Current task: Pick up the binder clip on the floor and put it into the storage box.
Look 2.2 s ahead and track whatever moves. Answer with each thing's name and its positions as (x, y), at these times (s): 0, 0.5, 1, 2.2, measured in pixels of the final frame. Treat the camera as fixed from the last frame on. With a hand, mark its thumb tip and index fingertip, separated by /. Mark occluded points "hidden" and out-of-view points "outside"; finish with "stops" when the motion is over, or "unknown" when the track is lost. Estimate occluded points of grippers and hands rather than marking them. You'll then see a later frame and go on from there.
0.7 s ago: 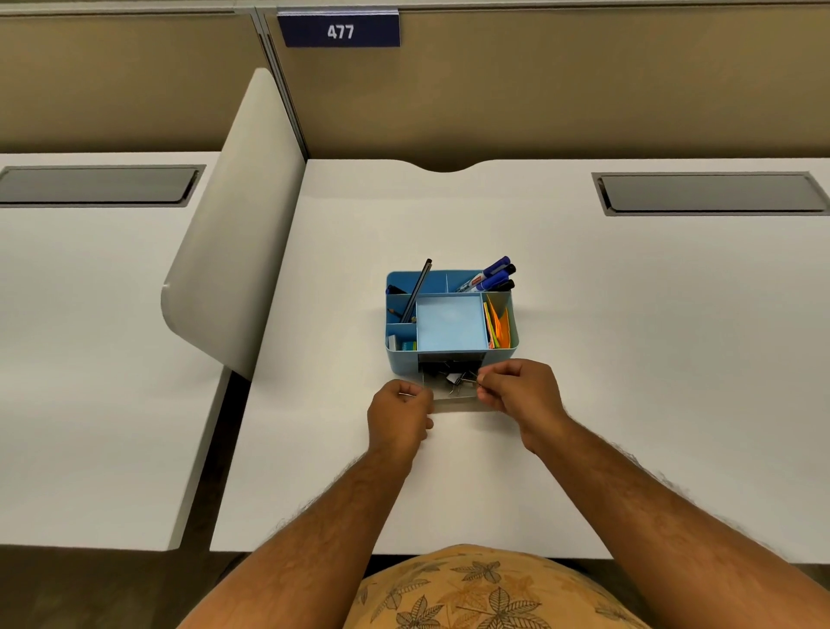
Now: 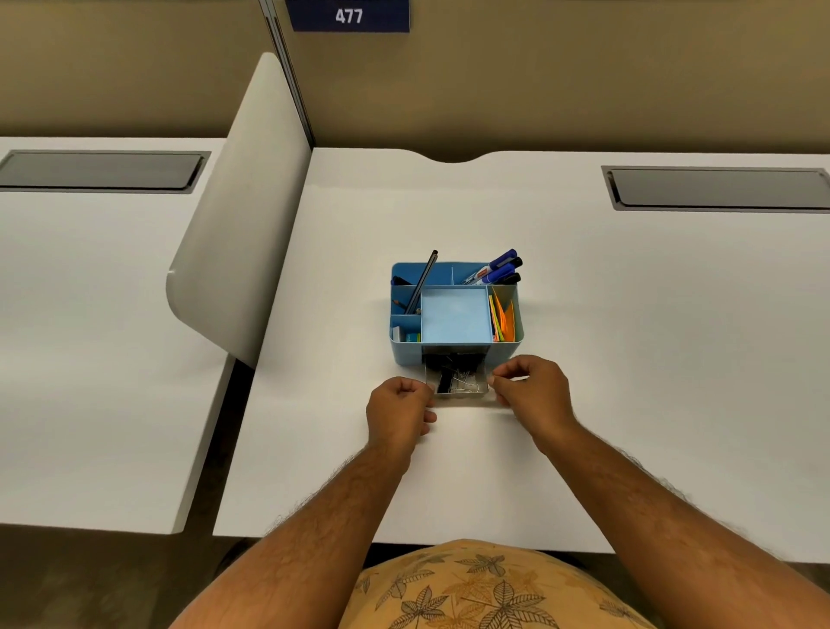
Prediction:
small clear plastic drawer: (456, 380) (454, 379) (454, 361) (461, 353)
left hand: (421, 387)/(424, 389) (450, 386)/(385, 343) (436, 367)/(393, 343) (399, 331)/(395, 309)
right hand: (493, 379)/(494, 374) (480, 375)/(538, 332) (477, 373)/(514, 339) (526, 326)/(517, 325)

